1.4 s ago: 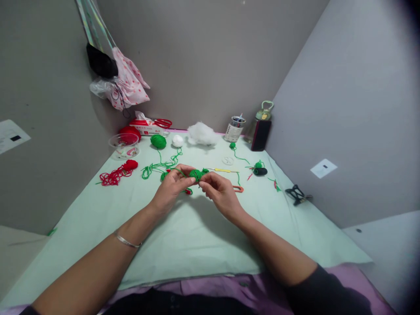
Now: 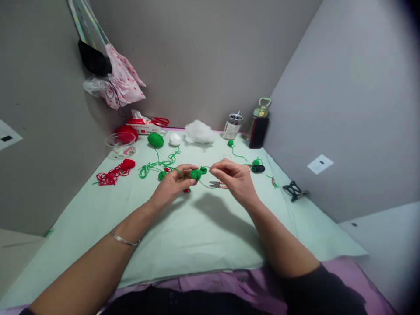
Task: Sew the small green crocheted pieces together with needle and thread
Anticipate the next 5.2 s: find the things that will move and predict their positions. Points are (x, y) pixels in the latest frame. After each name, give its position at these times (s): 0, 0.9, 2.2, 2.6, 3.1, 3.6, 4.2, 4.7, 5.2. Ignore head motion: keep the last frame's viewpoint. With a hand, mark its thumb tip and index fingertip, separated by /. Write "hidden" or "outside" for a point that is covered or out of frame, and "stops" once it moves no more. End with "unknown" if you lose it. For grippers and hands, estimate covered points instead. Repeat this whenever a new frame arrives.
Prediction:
small green crocheted ball: (195, 175) (194, 173) (194, 176) (195, 175) (195, 176) (194, 173) (194, 174) (194, 176) (195, 185)
sewing needle: (209, 169) (202, 175) (200, 177) (201, 178) (200, 177) (199, 177) (200, 178) (200, 176) (212, 168)
left hand: (198, 179)/(198, 170) (196, 177)/(195, 170) (196, 179)/(196, 173) (198, 178)/(194, 173) (198, 179)/(194, 173) (195, 176)/(194, 170) (196, 178)/(194, 171) (199, 182)/(196, 175) (198, 189)/(199, 184)
right hand: (211, 169)/(211, 173) (204, 178)/(202, 182) (202, 178)/(201, 181) (201, 178)/(203, 182) (199, 178)/(203, 183) (200, 179)/(200, 182) (201, 178)/(203, 182) (202, 178)/(201, 179) (210, 168)/(211, 174)

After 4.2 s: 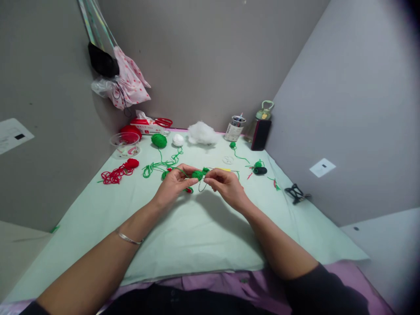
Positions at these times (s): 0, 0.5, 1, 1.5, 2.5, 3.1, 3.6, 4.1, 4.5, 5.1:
small green crocheted ball: (198, 175) (197, 176) (198, 186) (200, 185) (220, 181) (210, 187) (208, 184) (197, 171) (197, 171) (199, 174)
sewing needle: (203, 179) (203, 176) (216, 169) (219, 168) (228, 160) (230, 159) (229, 162) (191, 200) (199, 187) (204, 180)
left hand: (200, 178)/(197, 172) (202, 182)/(199, 176) (201, 190)/(202, 185) (203, 190)/(204, 186) (211, 195)/(216, 186) (212, 195)/(214, 181) (213, 192)/(214, 179) (201, 176)/(197, 164) (202, 176)/(198, 163) (201, 181)/(200, 168)
right hand: (204, 179)/(206, 183) (205, 179)/(205, 179) (214, 169)/(214, 175) (221, 168)/(221, 170) (228, 161)/(228, 163) (231, 163)/(228, 166) (228, 169)/(225, 170) (202, 195)/(194, 199) (205, 194)/(195, 194) (216, 182)/(210, 182)

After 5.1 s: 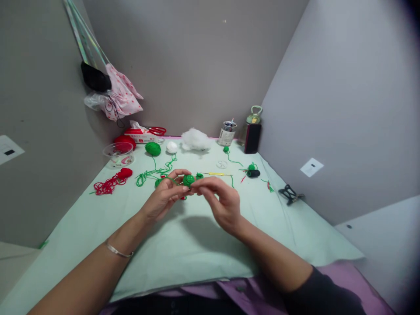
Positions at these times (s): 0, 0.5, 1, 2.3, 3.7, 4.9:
small green crocheted ball: (188, 180) (198, 195) (189, 190) (186, 184) (188, 187) (192, 200)
red thread snips: (214, 192) (214, 192) (214, 192) (199, 183) (198, 185) (208, 202)
sewing needle: (191, 186) (221, 163) hidden hidden hidden hidden
left hand: (191, 186)/(190, 174) (201, 200)/(199, 192) (192, 189)/(197, 186) (190, 192)/(192, 169) (191, 195)/(194, 170) (194, 207)/(202, 183)
right hand: (203, 187)/(197, 188) (218, 162)/(221, 166) (211, 180)/(214, 179) (202, 184)/(202, 192) (203, 186)/(206, 193) (200, 193)/(195, 185)

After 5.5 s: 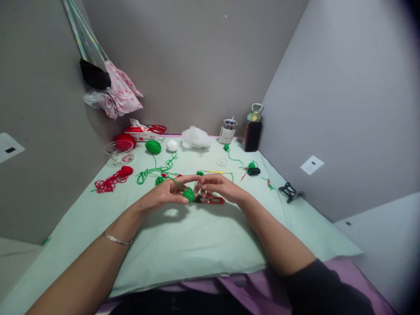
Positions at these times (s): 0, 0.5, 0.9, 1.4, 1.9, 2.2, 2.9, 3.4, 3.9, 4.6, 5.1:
small green crocheted ball: (188, 194) (181, 178) (179, 169) (175, 168) stops
sewing needle: hidden (212, 166) (202, 178) (199, 180) (196, 182) (195, 179) (196, 183) (195, 182) (198, 184) (203, 186) (203, 186)
short green yarn strand: (196, 188) (207, 167) (197, 188) (197, 187) (196, 189) (193, 189) (196, 190) (190, 188) (223, 179) (266, 168) (269, 171)
left hand: (190, 201)/(200, 178) (179, 171)/(190, 169) (181, 164)/(182, 161) (195, 179)/(194, 181) (197, 184)/(195, 187) (196, 181)/(195, 185) (195, 182)/(195, 183) (192, 183)/(189, 186) (182, 173)/(180, 176) (188, 240)/(191, 231) unknown
right hand: (201, 188)/(199, 191) (211, 167)/(212, 170) (204, 179)/(200, 177) (200, 182)/(200, 184) (197, 182)/(197, 184) (199, 181)/(195, 182) (197, 185)/(197, 184) (198, 184)/(197, 182) (204, 180)/(199, 178) (273, 166)/(266, 162) (258, 169)/(248, 167)

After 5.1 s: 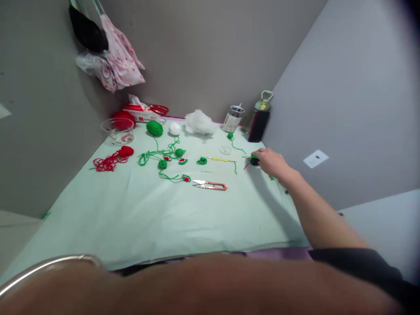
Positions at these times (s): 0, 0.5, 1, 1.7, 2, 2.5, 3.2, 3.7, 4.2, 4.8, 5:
spool of black thread: (255, 161) (241, 147) (200, 158) (195, 161) (197, 166) (184, 152) (205, 157) (215, 156) (270, 171) (234, 182) (243, 187)
right hand: (264, 160)/(253, 157) (244, 146)/(242, 137) (203, 159)/(203, 152) (214, 151)/(214, 158) (229, 142)/(229, 149) (231, 142)/(231, 145) (213, 154)/(213, 168) (224, 149)/(231, 162) (276, 169)/(283, 180) (247, 172)/(252, 196) (254, 176)/(258, 198)

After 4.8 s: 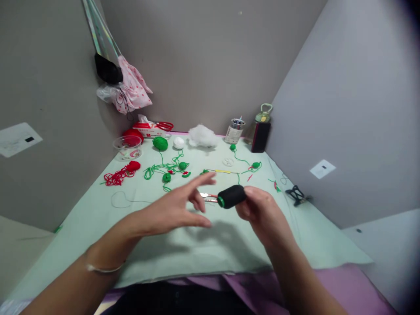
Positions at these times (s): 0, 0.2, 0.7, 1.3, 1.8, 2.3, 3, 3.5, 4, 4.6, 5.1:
spool of black thread: (231, 196) (240, 200) (310, 203) (243, 197) (310, 198) (241, 193) (200, 197) (146, 189) (157, 192) (162, 191) (167, 191)
left hand: (212, 221)/(218, 178) (213, 213)/(221, 216) (126, 220)/(130, 202) (228, 217)/(231, 216) (145, 222)/(153, 216) (207, 213)/(222, 203) (190, 196)/(199, 190) (134, 186)/(142, 184) (145, 189)/(154, 188) unknown
right hand: (243, 186)/(251, 211) (250, 189)/(257, 212) (316, 202)/(319, 215) (256, 190)/(252, 210) (319, 201)/(319, 209) (253, 189)/(252, 206) (227, 201)/(219, 201) (268, 196)/(261, 200) (244, 193)/(236, 184) (301, 196)/(296, 196) (216, 203)/(211, 179)

